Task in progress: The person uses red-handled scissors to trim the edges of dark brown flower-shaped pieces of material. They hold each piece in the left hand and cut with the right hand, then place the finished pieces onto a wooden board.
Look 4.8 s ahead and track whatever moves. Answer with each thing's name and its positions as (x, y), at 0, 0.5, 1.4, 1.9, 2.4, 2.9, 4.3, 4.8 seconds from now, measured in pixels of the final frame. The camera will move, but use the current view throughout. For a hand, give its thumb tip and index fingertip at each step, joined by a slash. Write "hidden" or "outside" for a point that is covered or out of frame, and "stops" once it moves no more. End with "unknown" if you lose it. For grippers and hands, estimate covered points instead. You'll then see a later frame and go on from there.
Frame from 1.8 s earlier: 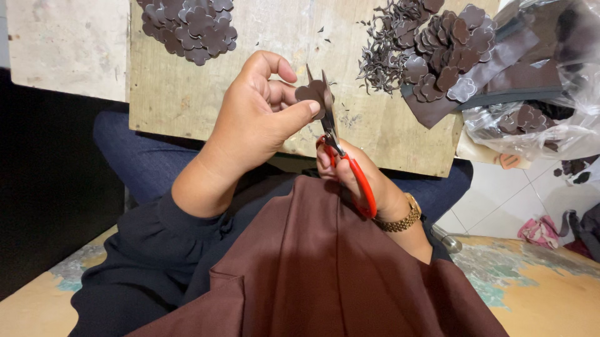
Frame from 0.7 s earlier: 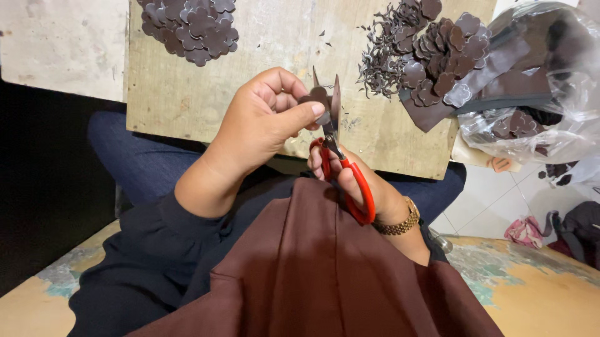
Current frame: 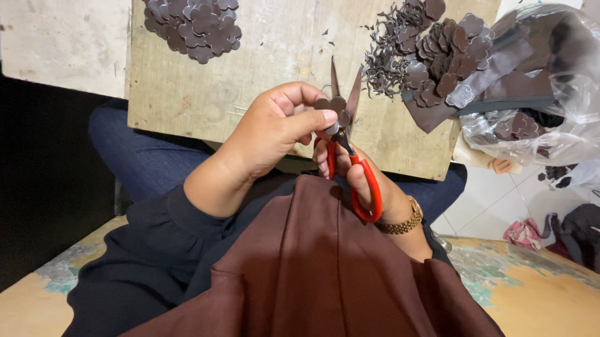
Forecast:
red-handled scissors: (341, 139) (341, 141) (369, 116) (406, 113) (420, 120) (410, 124) (375, 155) (370, 156)
dark brown flower-shaped piece: (332, 114) (332, 117) (323, 103) (313, 94) (330, 96) (376, 104) (356, 113) (345, 114)
left hand: (329, 115)/(329, 109) (328, 114)/(331, 115) (320, 101)/(331, 87) (299, 96)/(315, 69) (327, 93)/(333, 83) (379, 102)/(385, 80) (365, 115)/(347, 84) (359, 117)/(344, 85)
right hand: (358, 172)/(316, 149) (361, 167)/(318, 153) (366, 131)/(351, 140) (391, 118)/(382, 127) (398, 115)/(391, 127) (390, 155)/(380, 144) (386, 184)/(359, 186) (376, 186)/(357, 190)

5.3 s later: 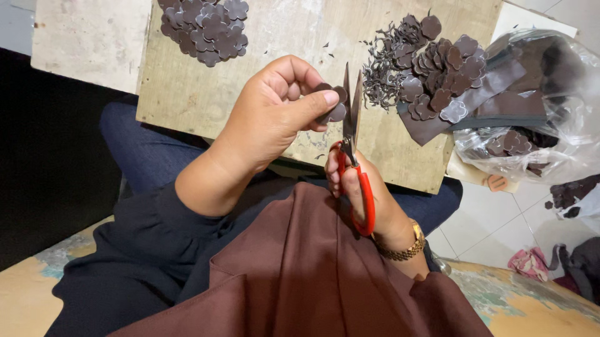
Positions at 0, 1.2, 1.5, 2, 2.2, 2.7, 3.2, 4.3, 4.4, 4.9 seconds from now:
red-handled scissors: (348, 147) (410, 138) (420, 133) (432, 136) (436, 136) (445, 139) (445, 140) (454, 144) (453, 145) (445, 142)
left hand: (328, 95)/(322, 90) (239, 48)/outside (307, 140)/(291, 56) (395, 113)/(387, 32) (410, 90)/(383, 14) (440, 108)/(453, 49) (461, 119)/(480, 83) (498, 62)/(502, 29) (496, 59)/(500, 29) (451, 62)/(457, 58)
right hand: (350, 171)/(327, 167) (399, 130)/(385, 140) (400, 121)/(396, 134) (417, 121)/(404, 133) (419, 121)/(407, 134) (427, 125)/(413, 136) (425, 129)/(414, 138) (434, 132)/(420, 143) (432, 131)/(419, 142) (427, 130)/(415, 141)

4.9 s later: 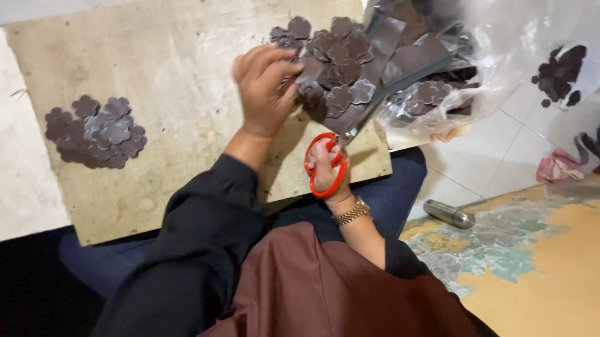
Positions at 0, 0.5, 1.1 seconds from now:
red-handled scissors: (341, 141) (327, 146) (328, 146)
left hand: (298, 72)/(296, 69) (203, 149)/(205, 138) (222, 156)/(204, 136)
right hand: (317, 139)/(315, 153) (302, 142)/(302, 156) (301, 144)/(302, 154)

